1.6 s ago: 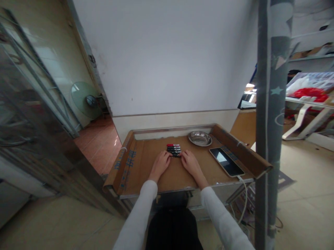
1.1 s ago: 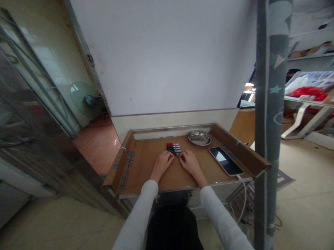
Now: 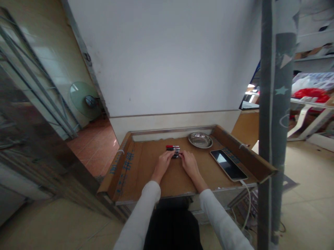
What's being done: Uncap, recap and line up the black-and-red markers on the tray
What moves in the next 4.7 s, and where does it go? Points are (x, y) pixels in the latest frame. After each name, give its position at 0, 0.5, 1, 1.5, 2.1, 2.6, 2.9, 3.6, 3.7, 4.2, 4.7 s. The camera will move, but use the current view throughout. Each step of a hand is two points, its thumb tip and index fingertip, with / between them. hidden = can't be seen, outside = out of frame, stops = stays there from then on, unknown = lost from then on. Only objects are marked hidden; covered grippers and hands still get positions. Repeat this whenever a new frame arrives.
black marker: (175, 157) (175, 157) (176, 157) (175, 156) (159, 151) stops
left hand: (173, 154)/(177, 152) (174, 156)/(177, 152) (177, 160)/(177, 156) (177, 158)/(177, 156) (160, 152)/(162, 150) (170, 169)/(174, 164) (172, 164)/(173, 164) (174, 158)/(176, 158) (174, 159)/(177, 158) (176, 161)/(177, 154) (175, 159)/(177, 157)
right hand: (181, 155)/(179, 155) (179, 156)/(176, 155) (187, 153)/(185, 153) (185, 156)/(182, 155) (185, 157)/(181, 156) (183, 159)/(181, 157) (183, 158)/(183, 158) (179, 159)/(178, 158) (179, 159)/(177, 158) (189, 156)/(187, 156) (181, 158)/(177, 156)

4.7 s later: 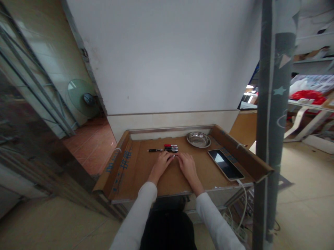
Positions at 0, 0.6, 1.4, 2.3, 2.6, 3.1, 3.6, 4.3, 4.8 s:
black marker: (170, 156) (155, 152) (152, 151) stops
black marker: (171, 151) (171, 151) (171, 151) (171, 151) (171, 151) (171, 151) (171, 150) (173, 157) (156, 154)
left hand: (173, 158)/(174, 156) (160, 153)/(163, 152) (154, 165)/(161, 161) (174, 156)/(176, 156) (173, 156)/(175, 156) (172, 154)/(175, 155) (170, 155)/(175, 151) (175, 157)/(176, 157) (161, 154)/(162, 152)
right hand: (179, 157)/(175, 155) (181, 158)/(176, 151) (180, 158)/(179, 155) (179, 157)/(178, 157) (180, 156)/(178, 156) (180, 156)/(178, 156) (179, 157)/(177, 157) (182, 157)/(181, 157) (180, 157)/(177, 150)

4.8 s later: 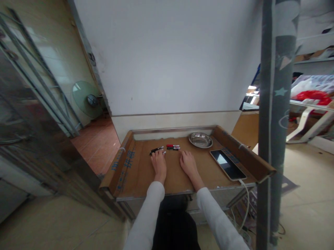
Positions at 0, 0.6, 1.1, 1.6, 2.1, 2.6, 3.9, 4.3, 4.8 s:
black marker: (173, 149) (173, 149) (173, 149) (173, 147) (174, 152) (175, 157) (155, 153) stops
left hand: (163, 153)/(165, 152) (159, 152)/(159, 148) (171, 151)/(171, 151) (174, 154)/(174, 154) (175, 154)/(176, 149) (175, 158)/(176, 157) (171, 150)/(172, 151) (175, 152)/(177, 152) (171, 151)/(178, 146)

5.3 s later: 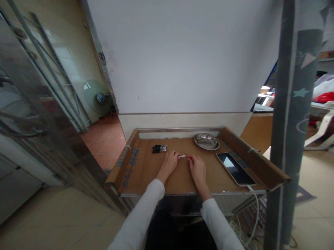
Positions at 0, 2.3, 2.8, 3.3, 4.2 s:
red marker: (180, 157) (158, 156) (161, 156) (169, 155) (176, 143)
left hand: (180, 157)/(180, 156) (152, 159)/(152, 156) (157, 159)/(158, 158) (164, 157)/(166, 157) (171, 140)/(171, 138)

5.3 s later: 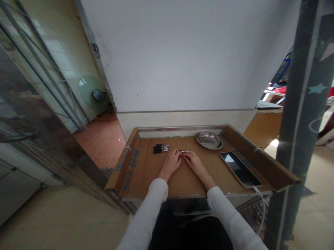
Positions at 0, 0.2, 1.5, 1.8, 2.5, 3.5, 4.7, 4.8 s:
black marker: (161, 151) (161, 151) (176, 163) (185, 153) (180, 153) stops
left hand: (180, 157)/(182, 156) (180, 156)/(181, 157) (175, 163)/(177, 162) (184, 155)/(183, 150) (176, 151)/(174, 148) (176, 156)/(179, 156) (170, 153)/(172, 151) (165, 154)/(168, 149)

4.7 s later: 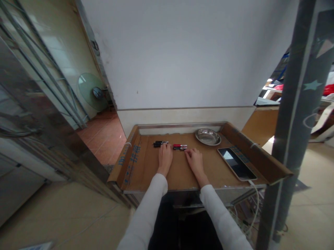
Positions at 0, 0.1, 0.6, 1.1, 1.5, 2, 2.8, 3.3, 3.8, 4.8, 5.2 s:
black marker: (160, 144) (160, 144) (160, 144) (160, 144) (160, 144) (160, 144) (160, 144) (160, 144) (160, 144) (160, 150) (183, 151)
black marker: (159, 146) (159, 146) (160, 151) (181, 153) (187, 153) (181, 150) (180, 151) (180, 151) (180, 151) (180, 151) hidden
left hand: (169, 149)/(172, 147) (164, 150)/(167, 145) (162, 151)/(162, 151) (183, 151)/(184, 149) (184, 152)/(186, 148) (178, 147)/(177, 143) (175, 150)/(178, 150) (178, 158)/(181, 158) (176, 152)/(178, 152) (159, 152)/(159, 150) (185, 153)/(188, 148)
right hand: (187, 152)/(185, 152) (186, 152)/(184, 153) (186, 152)/(183, 153) (187, 151)/(182, 150) (189, 151)/(186, 149) (189, 151)/(185, 149) (180, 158)/(176, 151) (185, 157)/(184, 157) (187, 152)/(186, 152) (183, 153)/(180, 153) (186, 152)/(183, 152)

